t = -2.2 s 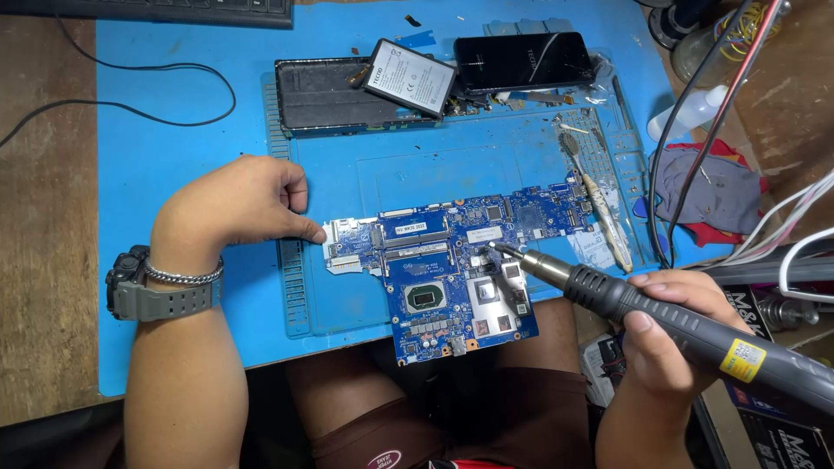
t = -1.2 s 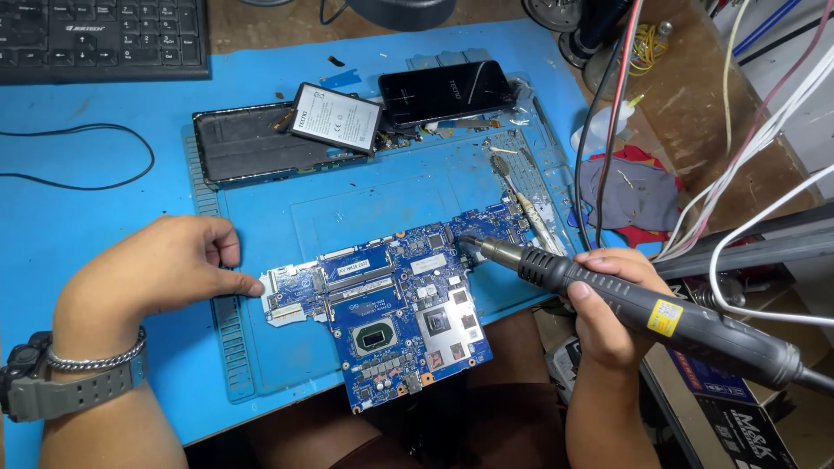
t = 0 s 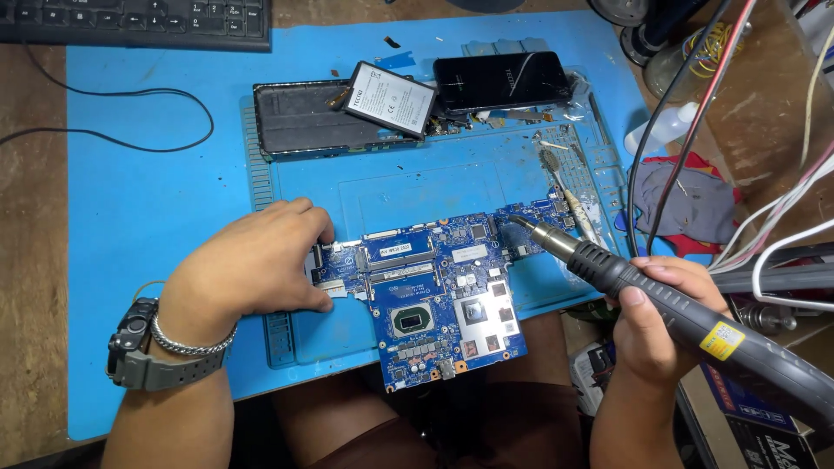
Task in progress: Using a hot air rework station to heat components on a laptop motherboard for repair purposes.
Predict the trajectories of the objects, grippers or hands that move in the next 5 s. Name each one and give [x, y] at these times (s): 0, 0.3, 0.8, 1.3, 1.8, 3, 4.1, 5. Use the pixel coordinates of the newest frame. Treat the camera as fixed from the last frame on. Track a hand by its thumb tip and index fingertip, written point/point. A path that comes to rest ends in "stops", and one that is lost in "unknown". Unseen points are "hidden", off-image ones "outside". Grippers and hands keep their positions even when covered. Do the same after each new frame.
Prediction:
black hot air gun handpiece: [671, 311] [677, 314] [650, 307] [613, 284] [596, 259] hidden [635, 306] [635, 305]
blue laptop motherboard: [439, 281] [426, 282] [406, 280] [399, 288] stops
left hand: [328, 311]/[327, 244] [307, 305]/[310, 247] [296, 284]/[288, 233] [313, 197]/[273, 205] [285, 205]/[243, 217] [259, 193]/[262, 214] [304, 238]/[281, 211] [294, 246]/[272, 220]
right hand: [632, 295]/[660, 277] [635, 298]/[661, 280] [612, 292]/[634, 270] [614, 287]/[627, 270] [597, 263]/[608, 243] unknown

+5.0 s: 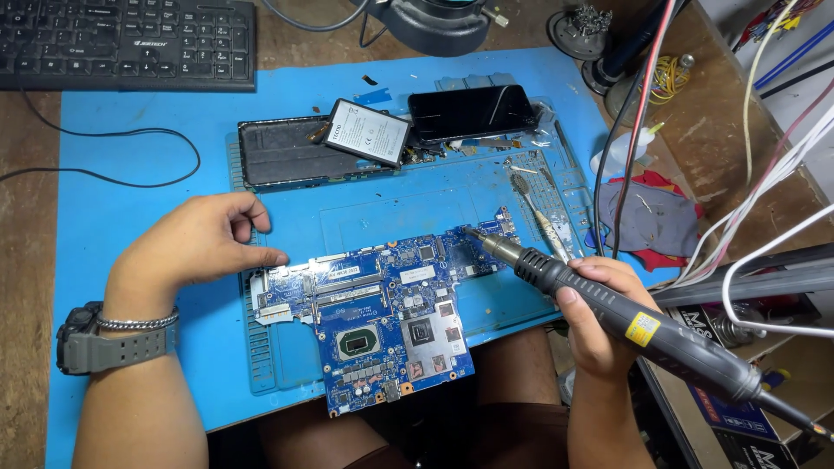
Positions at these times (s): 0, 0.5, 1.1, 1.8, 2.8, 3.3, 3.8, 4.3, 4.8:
black hot air gun handpiece: [607, 307] [648, 297] [635, 299] [630, 304] [632, 311] [629, 306] [624, 302] [630, 310] [630, 320]
right hand: [570, 294]/[585, 274] [599, 287]/[642, 267] [586, 281]/[615, 268] [580, 284]/[611, 272] [579, 288]/[612, 278] [574, 285]/[606, 273] [572, 282]/[605, 270] [577, 289]/[609, 277] [576, 296]/[609, 286]

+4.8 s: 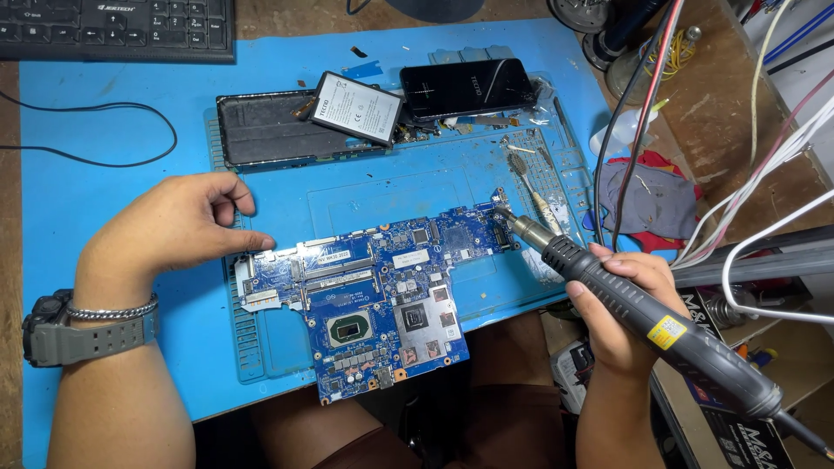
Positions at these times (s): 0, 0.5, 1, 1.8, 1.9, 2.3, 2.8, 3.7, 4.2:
black hot air gun handpiece: [631, 306] [627, 306] [627, 318] [635, 327] [641, 326] [639, 327] [642, 334] [648, 336] [636, 320]
right hand: [576, 281]/[610, 272] [574, 285]/[608, 274] [572, 295]/[605, 282] [581, 303]/[616, 289] [585, 301]/[621, 290] [582, 303]/[619, 288] [583, 308]/[621, 293] [591, 311]/[628, 297] [582, 299]/[618, 285]

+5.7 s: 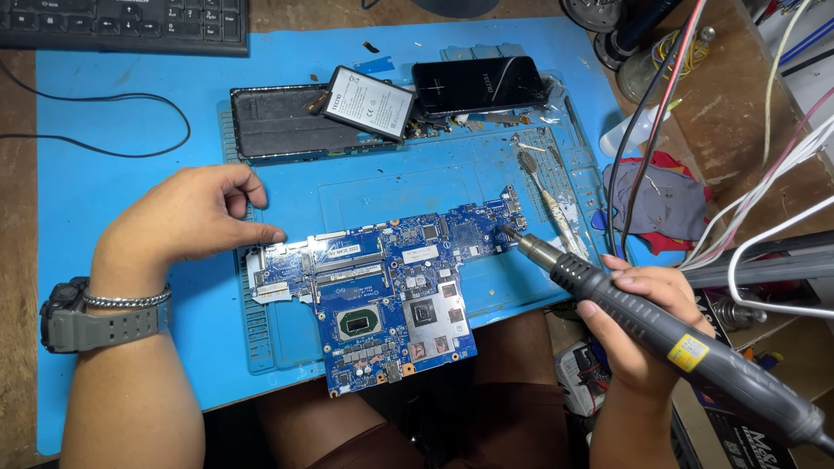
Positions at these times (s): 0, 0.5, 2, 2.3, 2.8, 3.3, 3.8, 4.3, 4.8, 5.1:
black hot air gun handpiece: [646, 324] [642, 338] [645, 337] [645, 341] [645, 329] [649, 330] [679, 355] [674, 353] [667, 352] [655, 353]
right hand: [585, 303]/[620, 285] [585, 314]/[624, 299] [583, 312]/[623, 297] [581, 316]/[624, 301] [583, 311]/[621, 294] [588, 311]/[625, 294] [619, 336]/[657, 321] [619, 334]/[654, 317] [612, 332]/[648, 319] [601, 334]/[635, 323]

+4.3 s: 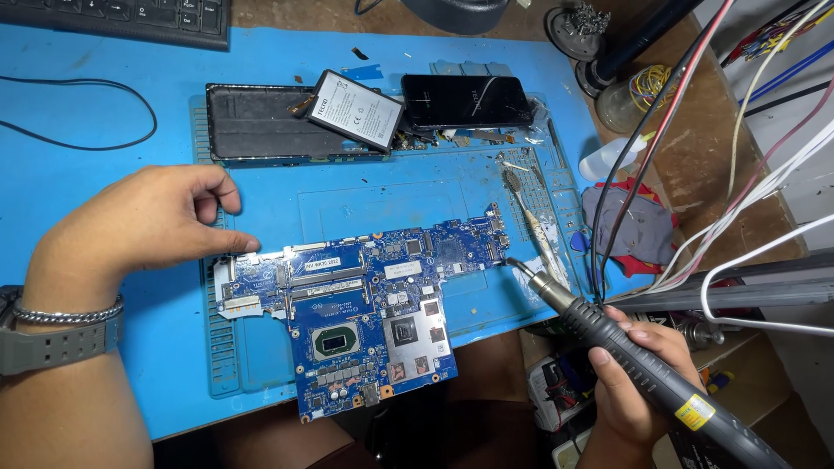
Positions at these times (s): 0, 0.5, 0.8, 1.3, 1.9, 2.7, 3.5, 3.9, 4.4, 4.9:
black hot air gun handpiece: [652, 377] [645, 375] [635, 377] [618, 374] [616, 358] [612, 375] [616, 373] [616, 365] [614, 369] [599, 358]
right hand: [599, 356]/[633, 340] [593, 354]/[628, 341] [583, 356]/[616, 346] [564, 354]/[597, 337] [564, 337]/[596, 324] [557, 356]/[589, 338] [557, 355]/[589, 337] [557, 349]/[591, 332] [556, 351]/[586, 331] [544, 342]/[576, 322]

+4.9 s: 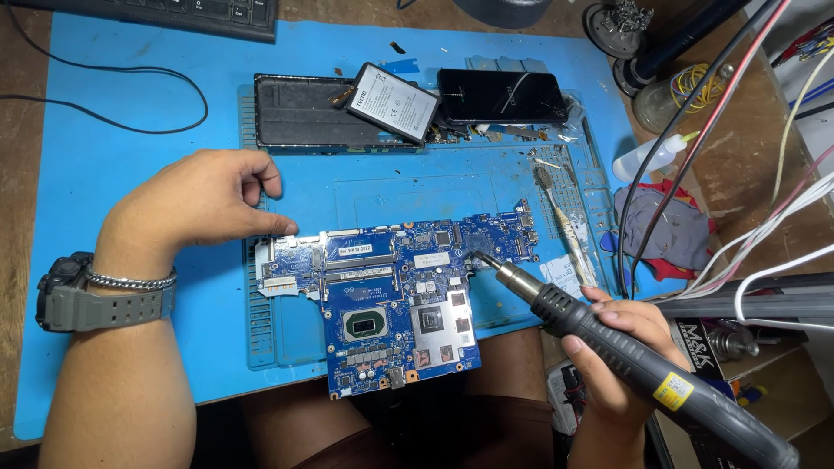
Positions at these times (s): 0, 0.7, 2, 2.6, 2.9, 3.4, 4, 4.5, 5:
black hot air gun handpiece: [628, 357] [627, 363] [639, 377] [636, 367] [639, 371] [633, 371] [641, 375] [638, 375] [625, 372]
right hand: [571, 338]/[605, 320] [566, 343]/[601, 325] [579, 360]/[612, 339] [578, 346]/[612, 329] [580, 354]/[612, 335] [575, 353]/[606, 334] [581, 358]/[614, 337] [578, 358]/[609, 338] [566, 353]/[598, 333]

